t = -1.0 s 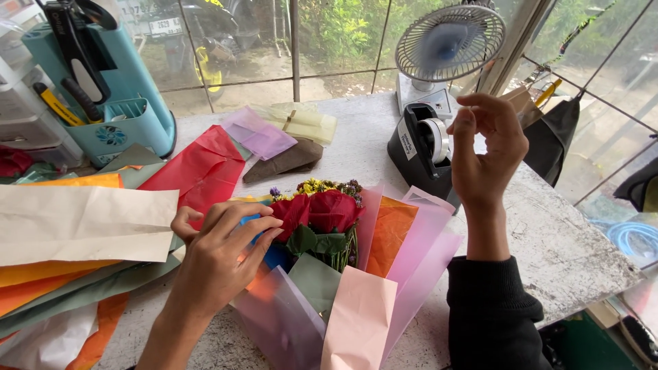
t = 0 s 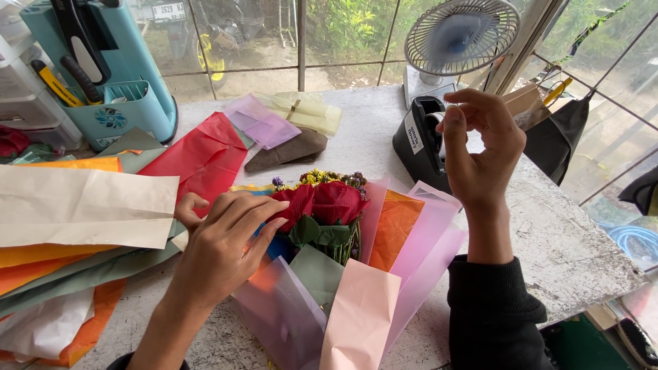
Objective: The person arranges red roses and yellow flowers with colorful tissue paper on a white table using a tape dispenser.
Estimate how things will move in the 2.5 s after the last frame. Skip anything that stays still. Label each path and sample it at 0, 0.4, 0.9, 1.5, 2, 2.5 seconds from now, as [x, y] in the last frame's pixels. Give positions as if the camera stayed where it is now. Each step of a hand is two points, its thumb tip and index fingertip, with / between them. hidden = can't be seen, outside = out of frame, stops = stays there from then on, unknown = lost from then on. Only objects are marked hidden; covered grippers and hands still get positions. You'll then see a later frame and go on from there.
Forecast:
left hand: [282, 217]/[285, 208] [281, 216]/[288, 212] [279, 216]/[290, 211] [263, 217]/[285, 218] [271, 220]/[288, 224] [263, 221]/[292, 226]

